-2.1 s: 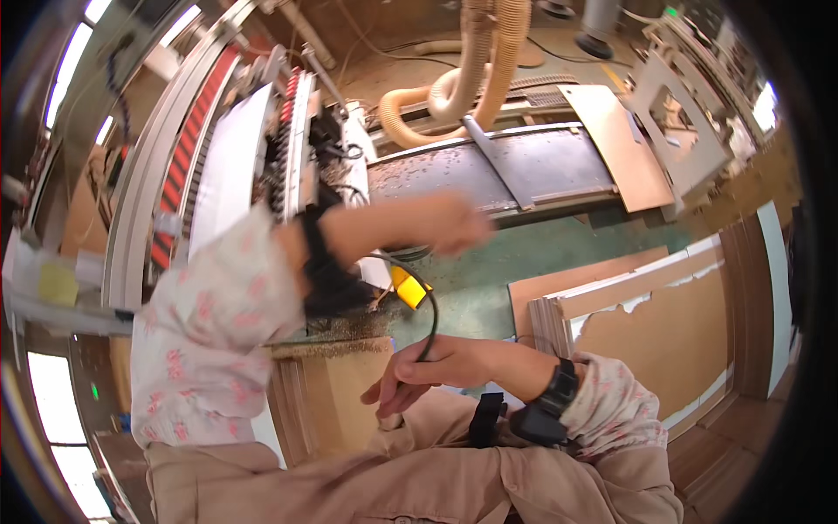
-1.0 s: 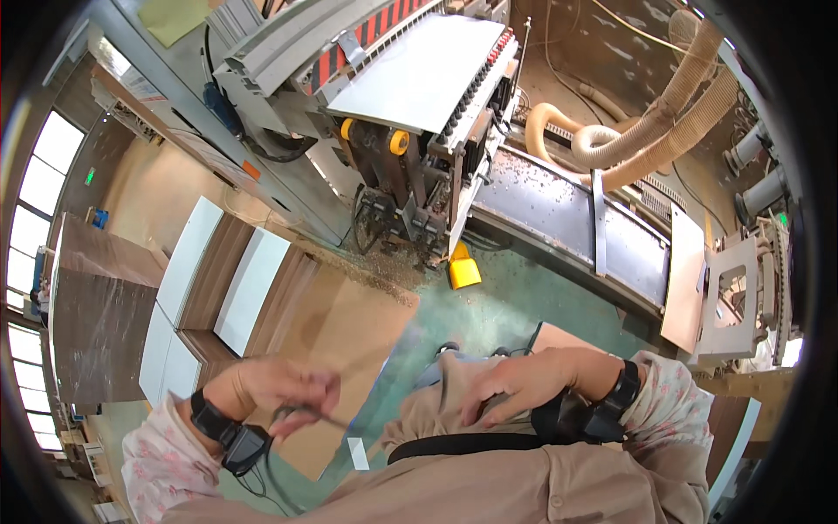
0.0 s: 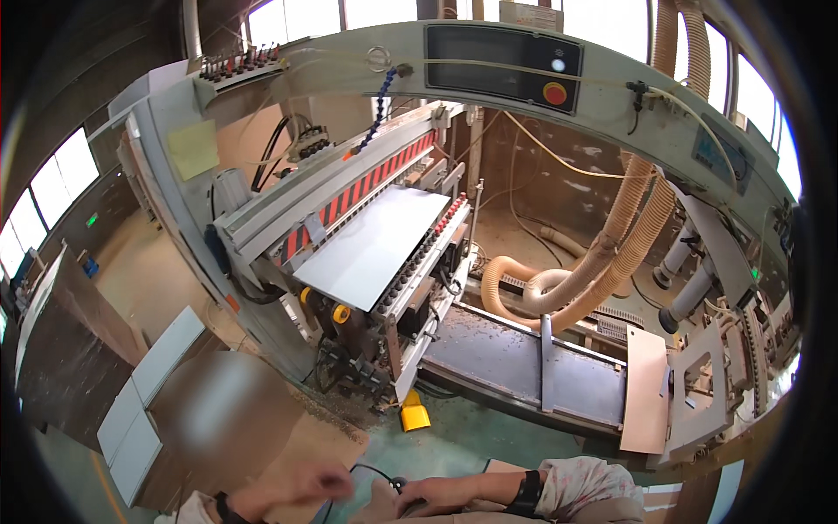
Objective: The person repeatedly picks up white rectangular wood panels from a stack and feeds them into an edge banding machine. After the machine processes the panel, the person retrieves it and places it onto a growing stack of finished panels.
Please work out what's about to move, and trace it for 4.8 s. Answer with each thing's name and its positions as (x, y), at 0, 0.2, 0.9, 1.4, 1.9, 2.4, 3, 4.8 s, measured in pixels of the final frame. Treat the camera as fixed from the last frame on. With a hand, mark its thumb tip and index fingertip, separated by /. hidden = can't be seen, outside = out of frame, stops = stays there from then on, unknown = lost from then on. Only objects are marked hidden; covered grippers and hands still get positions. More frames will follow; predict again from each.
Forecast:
white rectangular wood panel: (376, 245) (376, 245) (376, 245) (383, 243) (375, 240) (375, 246) (342, 265) (342, 265)
white rectangular wood panel: (219, 398) (219, 398) (219, 398) (219, 398) (219, 398) (219, 398) (219, 398) (221, 417)
left hand: (344, 491)/(347, 489) outside/(390, 523) outside (274, 474)/(289, 466) (345, 290)/(349, 292) (342, 301)/(339, 304) (221, 461)/(225, 464) (203, 490)/(209, 490)
right hand: (410, 520)/(399, 515) (421, 523)/(400, 513) (413, 349)/(405, 351) (379, 288)/(398, 278) (363, 296)/(394, 281) (379, 279)/(407, 272) (266, 356)/(268, 344) (277, 398)/(276, 391)

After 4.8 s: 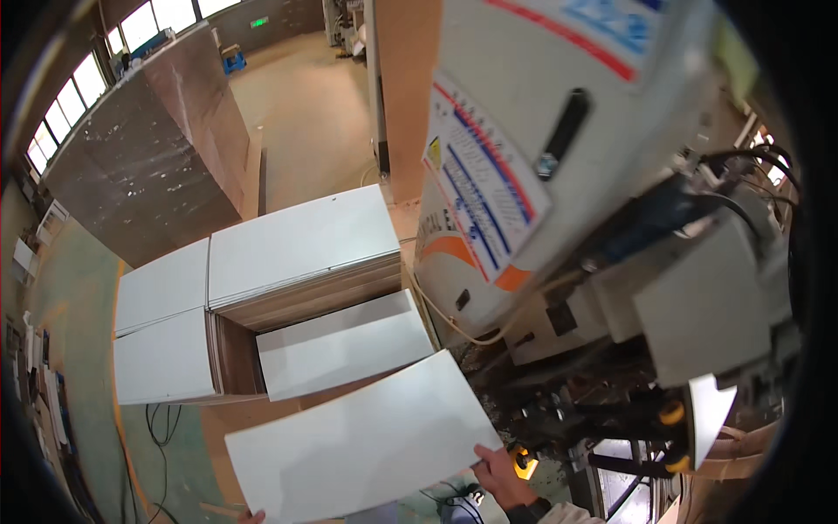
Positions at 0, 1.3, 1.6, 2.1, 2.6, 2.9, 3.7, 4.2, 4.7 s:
white rectangular wood panel: (364, 445) (666, 428) (697, 380) (711, 353) (714, 350) (708, 352) (708, 366) stops
left hand: (264, 511)/(268, 498) (571, 517)/(556, 502) (647, 472)/(631, 456) (661, 444)/(650, 450) (658, 481)/(673, 440) (659, 469)/(670, 437) (689, 420)/(666, 400) (692, 449)/(686, 412) (657, 463)/(654, 436)
right hand: (472, 453)/(472, 436) (718, 425)/(712, 415) (730, 380)/(726, 384) (736, 357)/(731, 354) (737, 362)/(733, 355) (737, 339)/(737, 336) (739, 366)/(737, 357) (738, 397)/(732, 377) (724, 394)/(719, 378)

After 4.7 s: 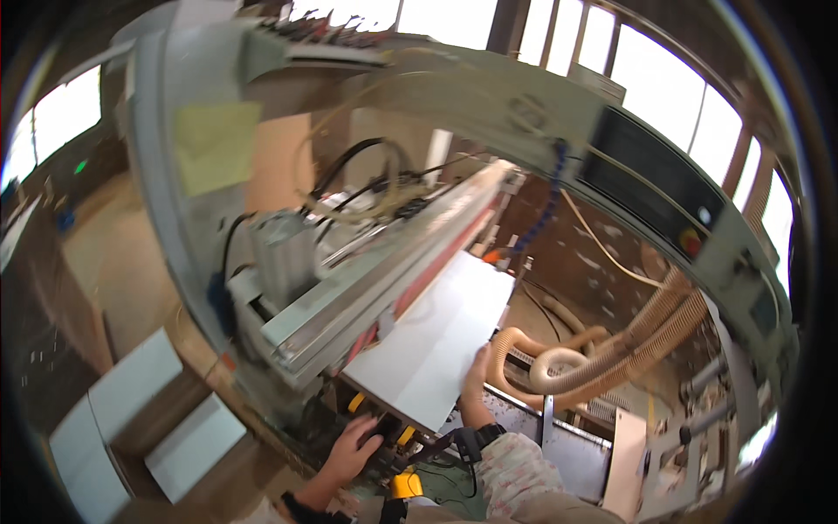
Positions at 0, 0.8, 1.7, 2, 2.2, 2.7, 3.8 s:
white rectangular wood panel: (434, 281) (434, 281) (434, 281) (434, 281) (434, 281) (434, 281) (338, 298)
white rectangular wood panel: (439, 338) (432, 319) (432, 319) (434, 317) (436, 319) (440, 306) (454, 307)
left hand: (380, 442)/(373, 423) (387, 488)/(385, 477) (498, 392)/(491, 370) (461, 351)/(443, 334) (462, 349)/(451, 334) (463, 324)/(459, 312) (469, 319)/(472, 303)
right hand: (485, 349)/(478, 339) (543, 405)/(530, 401) (581, 430)/(569, 424) (543, 437)/(531, 436) (524, 438)/(511, 437) (476, 374)/(458, 374) (471, 319)/(447, 330)

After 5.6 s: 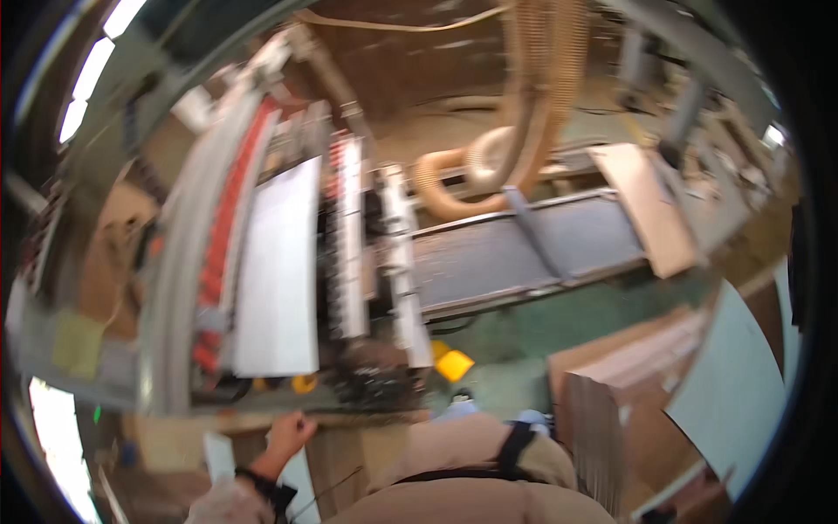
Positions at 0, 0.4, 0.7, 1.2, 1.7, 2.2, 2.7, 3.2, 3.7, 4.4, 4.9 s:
white rectangular wood panel: (733, 386) (727, 380) (765, 365) hidden hidden hidden hidden hidden hidden hidden hidden
left hand: (314, 424)/(305, 427) (608, 391)/(610, 381) (698, 328)/(691, 330) (772, 243)/(761, 254) (769, 261)/(764, 252) (767, 267)/(767, 254) (768, 275)/(770, 260) (774, 276)/(771, 264) (775, 282)/(774, 263) (531, 345)/(529, 350) (291, 385)/(292, 381)
right hand: (715, 455)/(728, 445) (737, 443)/(740, 428) (755, 399)/(753, 389) unknown

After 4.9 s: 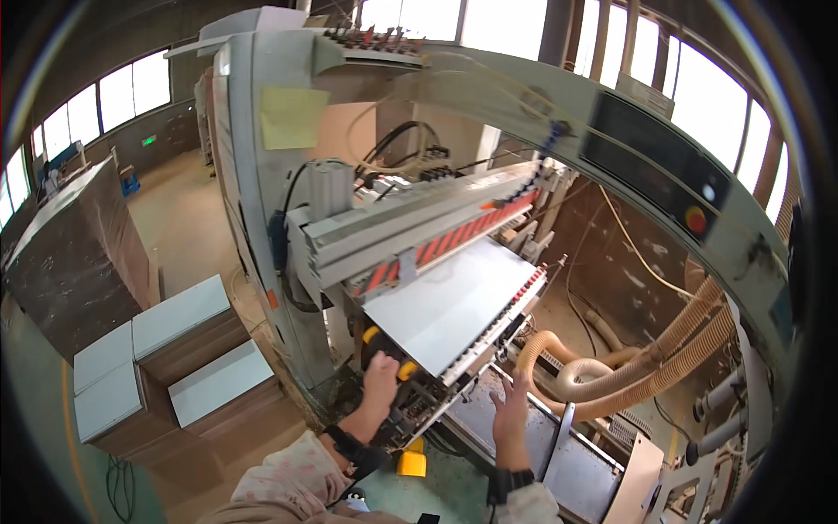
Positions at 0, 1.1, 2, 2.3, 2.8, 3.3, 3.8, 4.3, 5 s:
white rectangular wood panel: (220, 383) (220, 383) (218, 385) (218, 384) (219, 381) (229, 401) (284, 413) (416, 367) (455, 292)
left hand: (395, 362)/(393, 359) (258, 465)/(264, 465) (195, 431)/(197, 437) (191, 432)/(192, 437) (188, 433)/(188, 437) (215, 488)/(223, 489) (214, 423)/(229, 430) (302, 422)/(311, 425) (391, 364)/(390, 369)
right hand: (529, 384)/(523, 374) (324, 383)/(323, 377) (282, 376)/(285, 375) (282, 378)/(285, 376) (278, 371)/(282, 371) (269, 386)/(271, 383) (312, 450)/(310, 441) (516, 357)/(503, 350) (497, 292)/(507, 300)

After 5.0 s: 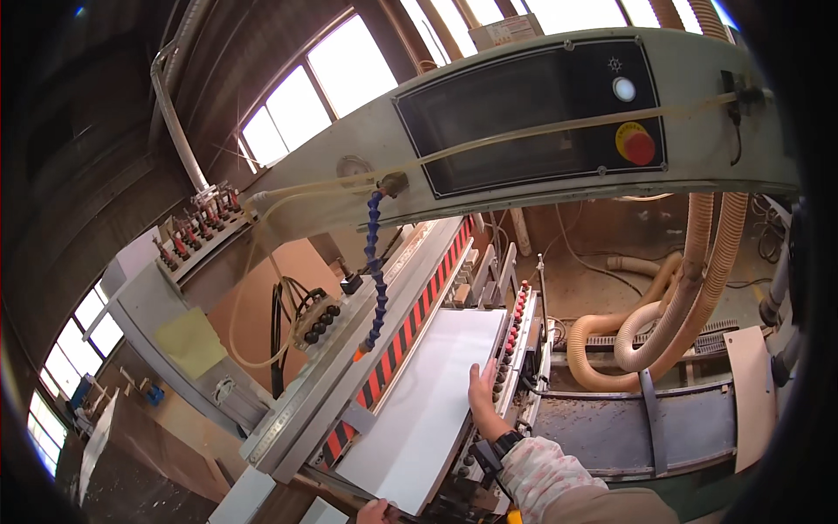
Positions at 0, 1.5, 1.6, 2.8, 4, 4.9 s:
white rectangular wood panel: (426, 403) (423, 414) (427, 413) (432, 400) (442, 385) (423, 367)
left hand: (388, 508)/(391, 511) (421, 484)/(404, 470) (426, 483)/(406, 468) outside (463, 412)/(441, 408) (430, 387)/(419, 382)
right hand: (475, 367)/(496, 360) (489, 378)/(489, 353) (488, 379)/(488, 353) (525, 411)/(517, 415) (565, 451)/(555, 453) (456, 382)/(452, 389)

